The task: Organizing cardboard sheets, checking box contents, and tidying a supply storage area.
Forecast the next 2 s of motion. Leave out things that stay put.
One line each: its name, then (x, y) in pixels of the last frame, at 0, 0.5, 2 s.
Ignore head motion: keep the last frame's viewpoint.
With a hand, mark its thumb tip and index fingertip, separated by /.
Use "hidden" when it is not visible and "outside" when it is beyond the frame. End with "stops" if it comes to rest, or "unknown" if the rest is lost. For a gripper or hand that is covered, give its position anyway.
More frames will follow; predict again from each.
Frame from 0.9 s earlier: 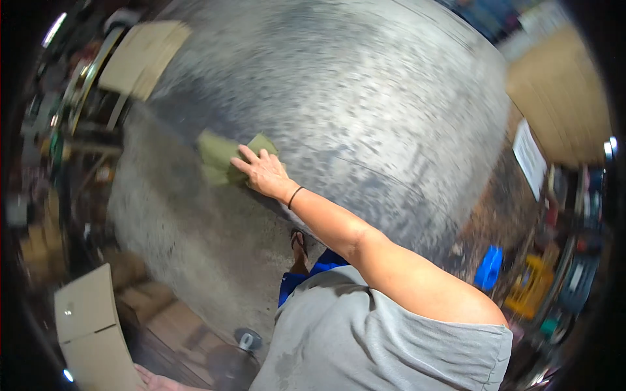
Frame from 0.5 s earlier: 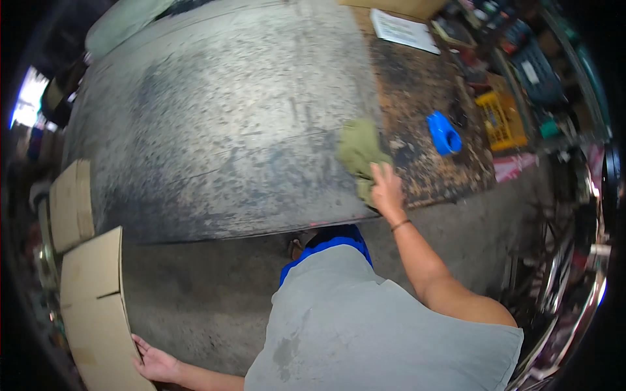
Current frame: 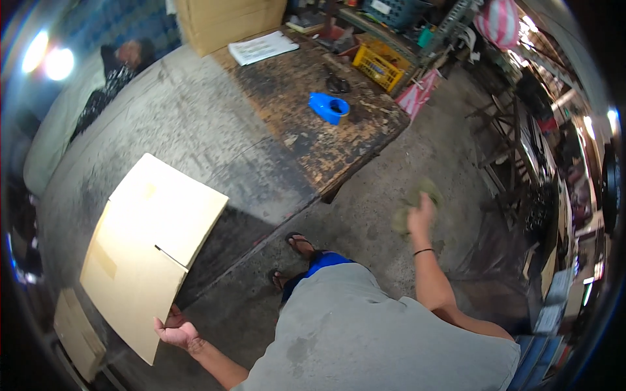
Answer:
olive green rag: (417, 205) (342, 177) (450, 113)
flattened cardboard box: (147, 242) (223, 205) (266, 167)
left hand: (153, 318)/(151, 304) (190, 283)/(189, 270) (371, 151)/(367, 158)
right hand: (417, 208)/(422, 192) (369, 165)/(358, 159) (461, 105)/(449, 99)

